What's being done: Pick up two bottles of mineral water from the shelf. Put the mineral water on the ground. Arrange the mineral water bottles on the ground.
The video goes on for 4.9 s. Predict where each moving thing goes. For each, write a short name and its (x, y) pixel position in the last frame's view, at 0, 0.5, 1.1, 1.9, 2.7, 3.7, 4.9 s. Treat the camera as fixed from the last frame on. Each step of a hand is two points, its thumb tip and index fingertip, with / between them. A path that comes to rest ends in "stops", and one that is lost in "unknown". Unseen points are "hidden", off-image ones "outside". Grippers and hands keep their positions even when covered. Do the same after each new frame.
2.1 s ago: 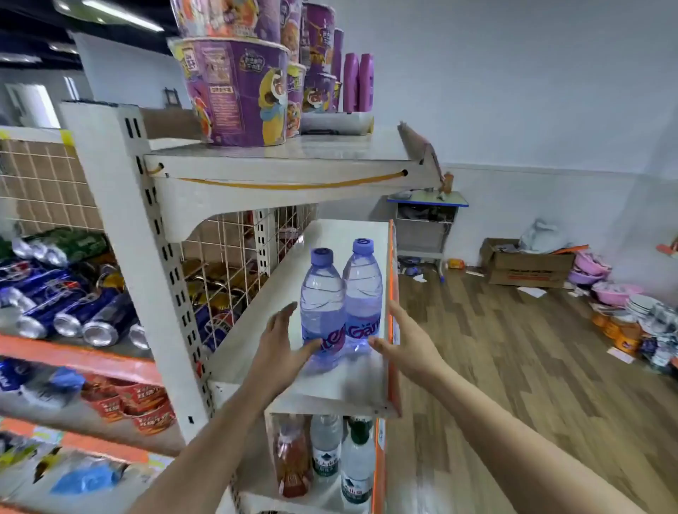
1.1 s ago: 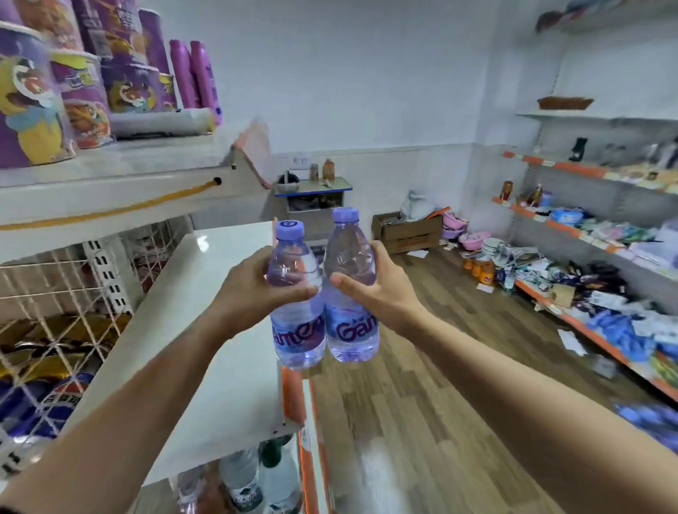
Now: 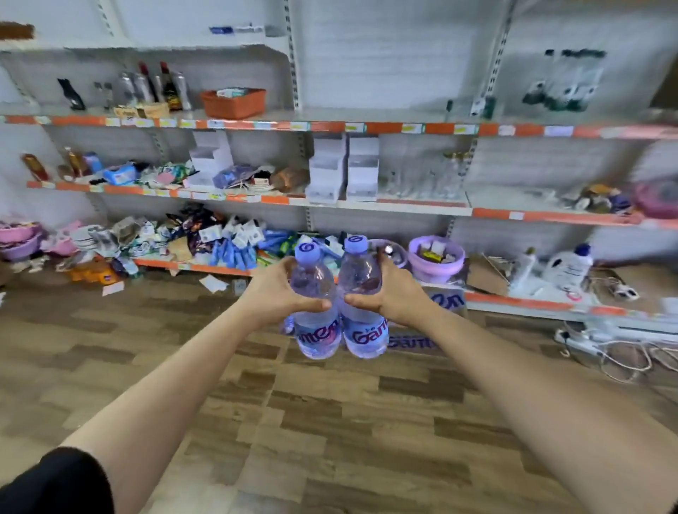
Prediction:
Ganten water bottle: (315, 302) (408, 246) (419, 236) (394, 284) (387, 344) stops
Ganten water bottle: (362, 298) (445, 248) (447, 244) (419, 288) (401, 342) stops
left hand: (331, 304)/(315, 270) (427, 248)/(408, 228) (430, 235)/(419, 223) (400, 284)/(397, 277) (391, 348)/(387, 338) (368, 328)/(364, 319) (361, 300)/(358, 295)
right hand: (344, 295)/(364, 264) (429, 243)/(448, 224) (438, 241)/(451, 228) (414, 290)/(423, 284) (397, 347)/(402, 338) (384, 309)/(384, 307) (369, 306)/(373, 299)

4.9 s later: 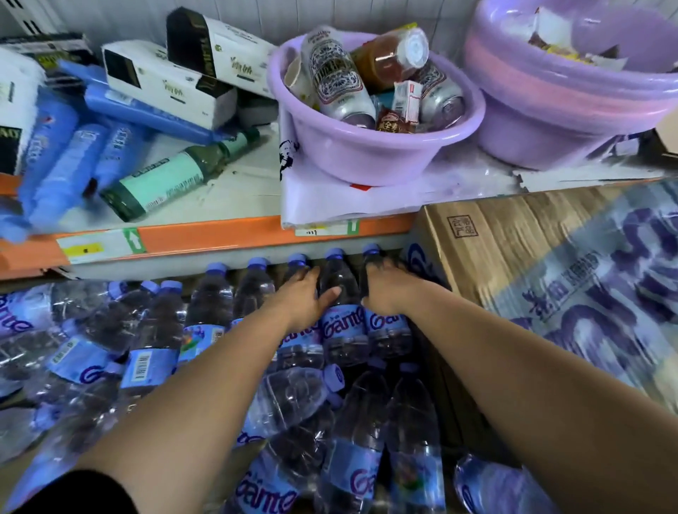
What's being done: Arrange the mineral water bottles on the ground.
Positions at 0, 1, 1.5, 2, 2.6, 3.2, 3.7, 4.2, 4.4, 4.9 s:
Ganten water bottle: (342, 311) (345, 314) (356, 362) (370, 324) (372, 326) (383, 356) stops
Ganten water bottle: (387, 313) (385, 313) (402, 336) (400, 293) (394, 294) (389, 307) (408, 302) stops
Ganten water bottle: (357, 443) (357, 443) (357, 443) (357, 443) (357, 443) (357, 443) (357, 443) (364, 459) (369, 427) (379, 384)
Ganten water bottle: (414, 445) (414, 445) (414, 445) (414, 445) (414, 445) (414, 445) (414, 445) (424, 483) (429, 452) (430, 411)
left hand: (340, 288)/(317, 263) (349, 266)/(331, 281) (358, 307)/(334, 285) (365, 261)/(338, 234) (346, 262)/(340, 229) (352, 318)/(325, 311) (391, 397)/(388, 361) (376, 379)/(375, 360) (367, 350)/(363, 338) (373, 304)/(379, 292)
right hand: (369, 299)/(370, 264) (351, 267)/(375, 238) (369, 270)/(389, 243) (401, 239)/(403, 220) (402, 249)/(392, 215) (392, 279)/(395, 230) (399, 389)/(403, 383) (401, 391)/(394, 380) (387, 366)/(410, 371) (387, 317)/(413, 320)

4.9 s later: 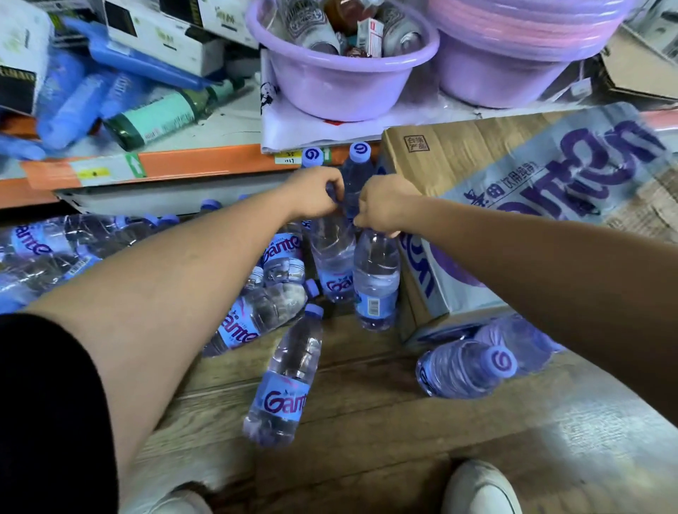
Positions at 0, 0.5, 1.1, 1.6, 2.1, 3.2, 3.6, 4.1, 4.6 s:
Ganten water bottle: (333, 249) (322, 229) (322, 229) (317, 195) stops
Ganten water bottle: (376, 273) (363, 225) (362, 224) (365, 197) stops
Ganten water bottle: (257, 316) (257, 316) (257, 316) (257, 316) (267, 331) (294, 290) (325, 275) (327, 270) (324, 275)
Ganten water bottle: (285, 377) (285, 377) (285, 377) (285, 377) (302, 394) (352, 287) (372, 268) (374, 270) (360, 272)
left hand: (338, 210)/(344, 201) (322, 203)/(329, 196) (331, 209)/(323, 190) (319, 255)/(301, 255) (322, 312)/(330, 292) (323, 267)/(325, 249) (344, 253)/(332, 233) (343, 246)/(336, 231) (284, 249)/(272, 237)
right hand: (351, 222)/(372, 221) (357, 191)/(373, 187) (372, 198)/(362, 186) (344, 243)/(347, 245) (322, 323)/(324, 318) (343, 255)/(340, 249) (369, 248)/(379, 247) (375, 252)/(386, 239) (285, 186)/(286, 174)

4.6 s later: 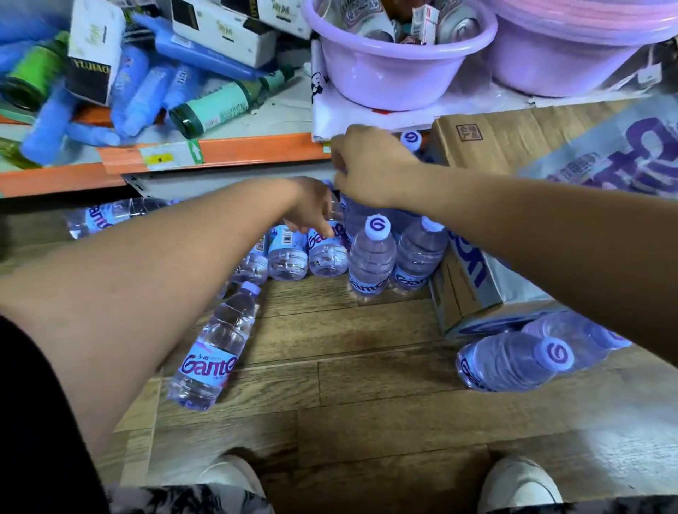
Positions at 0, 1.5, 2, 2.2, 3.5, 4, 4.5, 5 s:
Ganten water bottle: (287, 246) (287, 240) (270, 252) (272, 255) (292, 214) (321, 219) stops
Ganten water bottle: (327, 242) (330, 241) (316, 246) (316, 245) (322, 191) (323, 174) (317, 168) (316, 166)
left hand: (333, 235)/(320, 223) (295, 211)/(282, 210) (278, 198)/(256, 206) (285, 202)/(262, 205) (301, 200)/(289, 176) (316, 197)/(322, 178) (322, 218)/(331, 177) (324, 214)/(319, 160)
right hand: (342, 172)/(341, 161) (302, 205)/(323, 170) (275, 203)/(289, 168) (283, 199)/(292, 173) (317, 161)/(311, 148) (329, 165)/(310, 139) (338, 171)/(310, 137) (335, 160)/(315, 139)

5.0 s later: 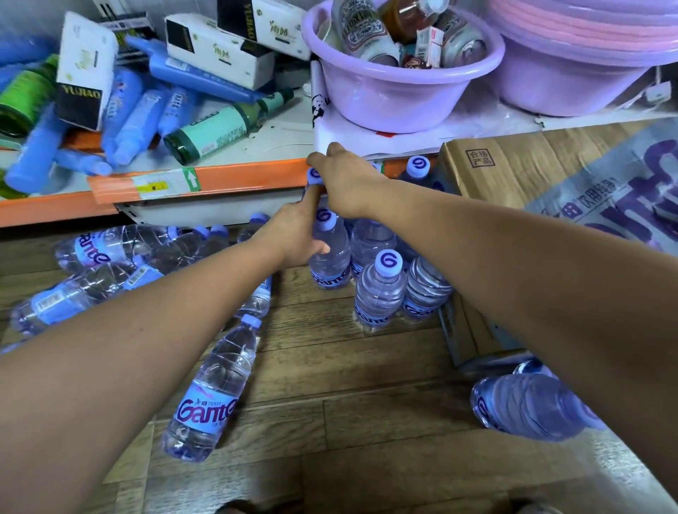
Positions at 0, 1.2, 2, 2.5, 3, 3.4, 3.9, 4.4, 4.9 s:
Ganten water bottle: (213, 389) (235, 398) (188, 410) (241, 380) (356, 343) (388, 340) stops
Ganten water bottle: (255, 284) (254, 268) (264, 291) (348, 354) (412, 352) (443, 334) stops
left hand: (328, 245)/(322, 188) (255, 323)/(247, 316) (238, 349)/(233, 322) (291, 354)/(287, 339) (364, 339)/(370, 319) (411, 314)/(396, 309) (423, 312)/(398, 316) (373, 283)/(364, 280) (205, 277)/(196, 240)
right hand: (340, 189)/(318, 167) (227, 241)/(244, 237) (228, 264)/(239, 257) (317, 341)/(331, 316) (406, 322)/(408, 319) (465, 324)/(457, 313) (437, 304)/(472, 315) (350, 244)/(364, 223) (235, 264)/(249, 224)

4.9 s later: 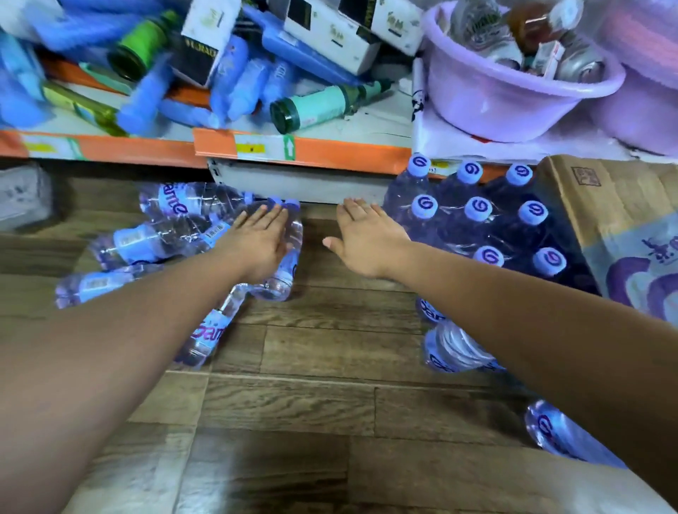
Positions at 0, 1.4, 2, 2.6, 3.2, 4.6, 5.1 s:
Ganten water bottle: (210, 329) (219, 352) (335, 330) (395, 327) (412, 334) (400, 347) (400, 347)
Ganten water bottle: (280, 254) (314, 310) (402, 285) (425, 282) (427, 262) (420, 260) hidden
left hand: (289, 242)/(283, 207) (270, 325)/(264, 306) (372, 305)/(367, 289) (409, 315)/(425, 297) (432, 323)/(445, 304) (241, 262)/(231, 214) (197, 289)/(177, 241)
right hand: (326, 234)/(340, 199) (298, 257)/(307, 235) (390, 246)/(396, 243) (427, 258)/(414, 252) (428, 261)/(429, 260) (269, 249)/(288, 218) (241, 238)/(253, 209)

